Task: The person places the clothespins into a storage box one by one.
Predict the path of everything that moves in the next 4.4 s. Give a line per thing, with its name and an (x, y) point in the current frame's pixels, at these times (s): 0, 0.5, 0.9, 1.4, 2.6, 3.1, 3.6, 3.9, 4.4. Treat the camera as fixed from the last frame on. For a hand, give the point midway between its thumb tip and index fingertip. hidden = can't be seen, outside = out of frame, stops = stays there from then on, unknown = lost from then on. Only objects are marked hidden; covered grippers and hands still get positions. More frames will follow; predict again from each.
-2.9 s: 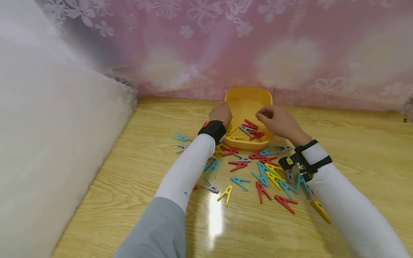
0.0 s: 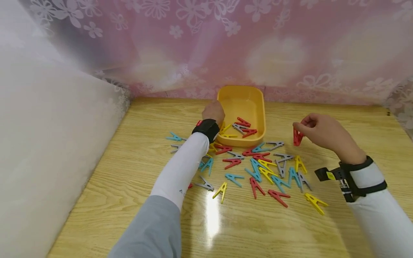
red clothespin: (297, 136) (261, 124) (242, 131) (237, 133) stops
yellow clothespin: (300, 164) (300, 164) (300, 164) (300, 164) (300, 164) (300, 164) (303, 160) (301, 160) (285, 121)
right hand: (298, 128) (262, 115) (245, 118) (261, 114) (312, 157) (305, 170) (306, 172) (305, 171) (288, 130)

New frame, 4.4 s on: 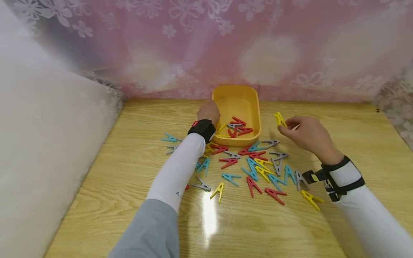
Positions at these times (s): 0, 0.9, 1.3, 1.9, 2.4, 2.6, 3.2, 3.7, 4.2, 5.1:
yellow clothespin: (280, 120) (223, 132) stops
yellow clothespin: (311, 199) (311, 199) (311, 199) (311, 199) (311, 199) (311, 199) (313, 199) (313, 180) (264, 122) (237, 125)
right hand: (284, 129) (234, 129) (253, 126) (291, 140) (311, 155) (316, 170) (321, 204) (318, 184) (270, 129) (266, 127)

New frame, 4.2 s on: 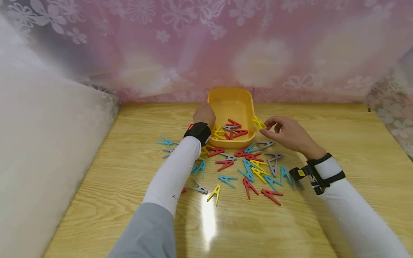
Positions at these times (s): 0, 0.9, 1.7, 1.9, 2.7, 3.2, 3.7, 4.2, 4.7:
yellow clothespin: (259, 123) (232, 127) stops
gray clothespin: (297, 182) (297, 182) (297, 182) (296, 177) (299, 174) (287, 141) (244, 109) (221, 115) (221, 115)
right hand: (265, 130) (260, 128) (296, 174) (297, 182) (300, 182) (289, 147) (248, 115) (236, 113) (257, 118)

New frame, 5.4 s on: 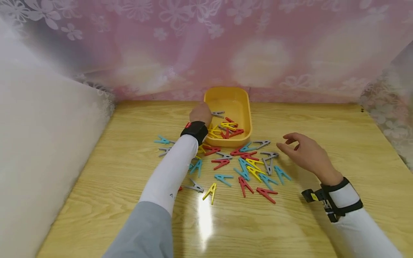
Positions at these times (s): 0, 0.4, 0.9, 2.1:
blue clothespin: (281, 174) (281, 174) (282, 173) (250, 114)
right hand: (283, 141) (285, 160) (287, 179) (255, 119)

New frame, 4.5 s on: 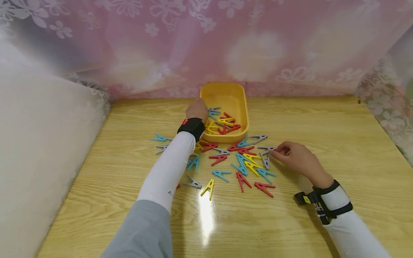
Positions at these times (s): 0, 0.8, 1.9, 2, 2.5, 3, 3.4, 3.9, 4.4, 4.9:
gray clothespin: (265, 161) (267, 161) (230, 127) (225, 129) hidden hidden hidden hidden hidden hidden
gray clothespin: (267, 150) (267, 150) (267, 150) (267, 150) (267, 150) (267, 150) (267, 150) (268, 149) (272, 138) (247, 116)
right hand: (275, 154) (270, 158) (234, 119) (233, 119) (245, 118) (263, 133) (263, 149) (262, 152) (264, 140) (241, 118)

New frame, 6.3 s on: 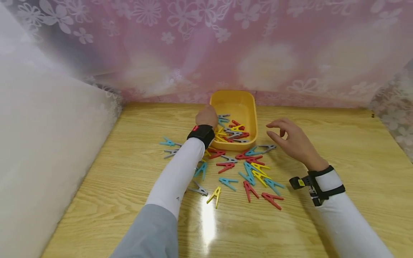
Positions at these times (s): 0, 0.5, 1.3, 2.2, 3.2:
gray clothespin: (267, 148) (267, 148) (267, 148) (271, 140) (241, 129)
right hand: (269, 131) (282, 141) (271, 141) (267, 141) (244, 129)

